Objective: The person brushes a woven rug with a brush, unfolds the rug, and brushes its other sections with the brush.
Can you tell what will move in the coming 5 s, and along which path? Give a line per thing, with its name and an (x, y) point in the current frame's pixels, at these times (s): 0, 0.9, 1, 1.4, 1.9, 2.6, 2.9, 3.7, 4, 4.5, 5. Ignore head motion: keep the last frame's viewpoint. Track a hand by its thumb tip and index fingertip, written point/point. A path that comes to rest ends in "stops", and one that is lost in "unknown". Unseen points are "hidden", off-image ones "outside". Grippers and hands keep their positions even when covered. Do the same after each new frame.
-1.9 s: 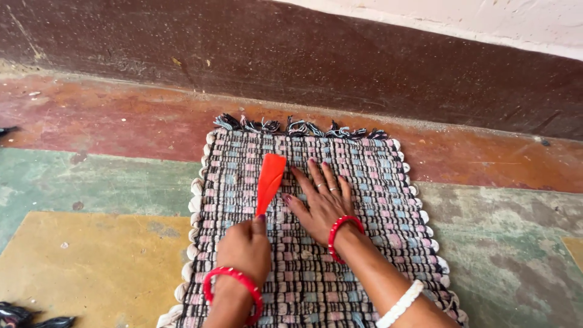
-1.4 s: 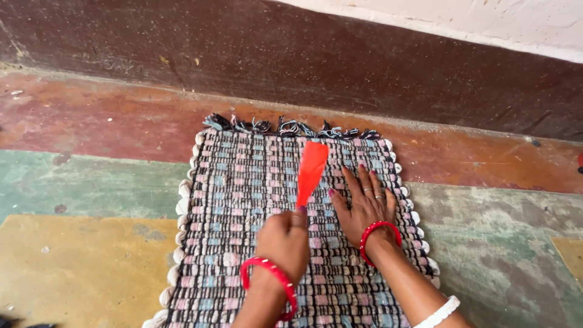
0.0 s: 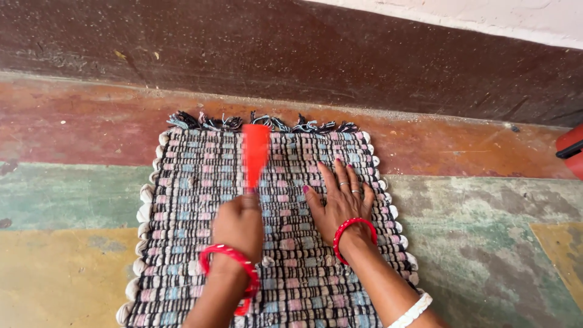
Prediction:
red plastic brush: (252, 180) (305, 177) (314, 179) (252, 182) (333, 178) (340, 181) (269, 178) (242, 196) (226, 201) (203, 208) (261, 214)
left hand: (249, 194)/(257, 212) (299, 187)/(308, 209) (311, 185)/(311, 204) (252, 191)/(256, 212) (332, 187)/(329, 202) (336, 189)/(338, 207) (266, 187)/(268, 202) (238, 208)/(243, 223) (223, 213)/(231, 231) (197, 218)/(206, 235) (254, 229)/(261, 256)
right hand: (310, 190)/(325, 162) (312, 189)/(324, 163) (315, 200)/(324, 162) (337, 197)/(345, 166) (350, 199)/(354, 177) (349, 200)/(353, 176) (349, 200)/(354, 178) (350, 202)/(355, 180) (309, 201)/(323, 174) (296, 205)/(300, 173) (293, 204)/(301, 171)

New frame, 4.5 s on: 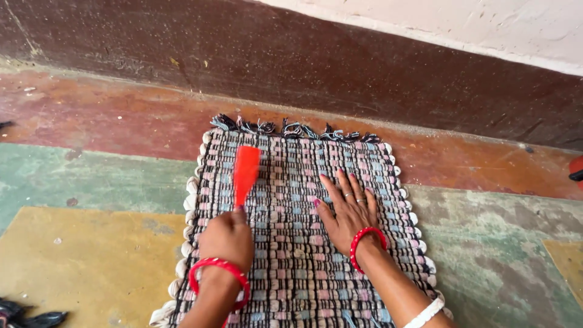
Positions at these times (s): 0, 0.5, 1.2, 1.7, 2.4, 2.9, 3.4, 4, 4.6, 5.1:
red plastic brush: (240, 199) (293, 207) (285, 188) (318, 198) (361, 186) (331, 197) (393, 195) (376, 205) (375, 178) (373, 173)
woven rug with fringes: (301, 233) (301, 233) (301, 233) (301, 233) (301, 233) (301, 233) (301, 233) (298, 226) (305, 191) (307, 186)
left hand: (235, 206)/(240, 223) (287, 219)/(290, 245) (285, 199)/(293, 212) (315, 211)/(323, 219) (274, 230)/(254, 191) (272, 227)/(251, 192) (273, 223)/(252, 190) (275, 225)/(263, 204) (283, 185)/(272, 172) (282, 183)/(263, 147)
right hand: (321, 204)/(325, 175) (318, 203)/(326, 174) (324, 216)/(318, 198) (330, 224)/(311, 221) (369, 206)/(367, 190) (340, 226)/(344, 204) (398, 218)/(401, 202) (385, 232)/(391, 219) (379, 199)/(385, 203) (378, 197)/(382, 202)

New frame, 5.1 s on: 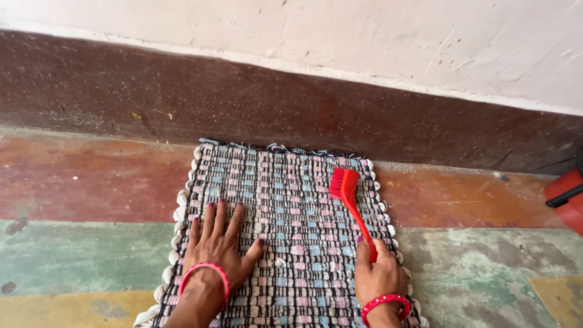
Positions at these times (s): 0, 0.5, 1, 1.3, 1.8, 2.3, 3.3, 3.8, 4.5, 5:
red plastic brush: (356, 215) (357, 216) (316, 216) (287, 230) (312, 227) (374, 245) (262, 231) (363, 239) (368, 244) (294, 232)
left hand: (260, 239)/(238, 200) (258, 244)/(236, 206) (256, 242)/(229, 205) (255, 243)/(224, 203) (252, 244)/(221, 206) (249, 243)/(221, 206) stops
right hand: (363, 242)/(369, 246) (367, 242)/(371, 245) (321, 251)/(328, 244) (299, 256)/(301, 251) (317, 263)/(319, 255) (380, 272)/(387, 275) (280, 262)/(280, 261) (366, 264)/(368, 265) (371, 268)/(371, 271) (307, 261)/(305, 264)

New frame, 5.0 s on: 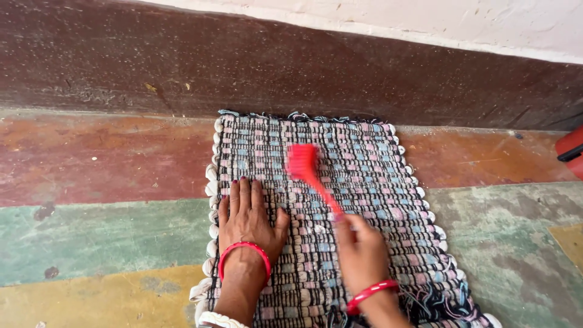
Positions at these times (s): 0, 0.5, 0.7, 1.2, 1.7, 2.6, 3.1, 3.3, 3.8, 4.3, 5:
red plastic brush: (324, 194) (296, 191) (324, 189) (293, 187) (381, 187) (362, 184) (437, 186) (407, 181) (423, 192) (355, 198) (344, 200)
left hand: (279, 208)/(251, 178) (281, 208)/(252, 178) (280, 209)/(252, 180) (279, 208)/(251, 178) (279, 209)/(256, 176) (329, 203)/(300, 172) stops
right hand: (342, 221)/(337, 224) (314, 215)/(310, 216) (341, 211)/(338, 217) (311, 217)/(305, 220) (384, 209)/(388, 211) (365, 216)/(373, 198) (447, 205)/(449, 190) (415, 206)/(419, 184) (430, 214)/(431, 199) (370, 224)/(368, 203) (360, 226)/(358, 202)

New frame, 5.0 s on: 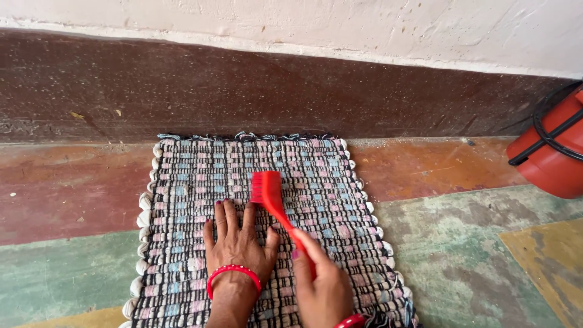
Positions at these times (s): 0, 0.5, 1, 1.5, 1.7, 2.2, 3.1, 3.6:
red plastic brush: (285, 222) (311, 211) (324, 211) (322, 212) (316, 216) (285, 224) (327, 216) (270, 222)
left hand: (270, 227)/(245, 197) (270, 226)/(246, 197) (265, 225)/(233, 198) (208, 255)/(180, 215) stops
right hand: (300, 249)/(301, 224) (322, 245)/(323, 223) (334, 244)/(341, 218) (331, 241)/(337, 217) (324, 246)/(331, 223) (297, 254)/(299, 235) (336, 244)/(342, 226) (286, 250)/(287, 227)

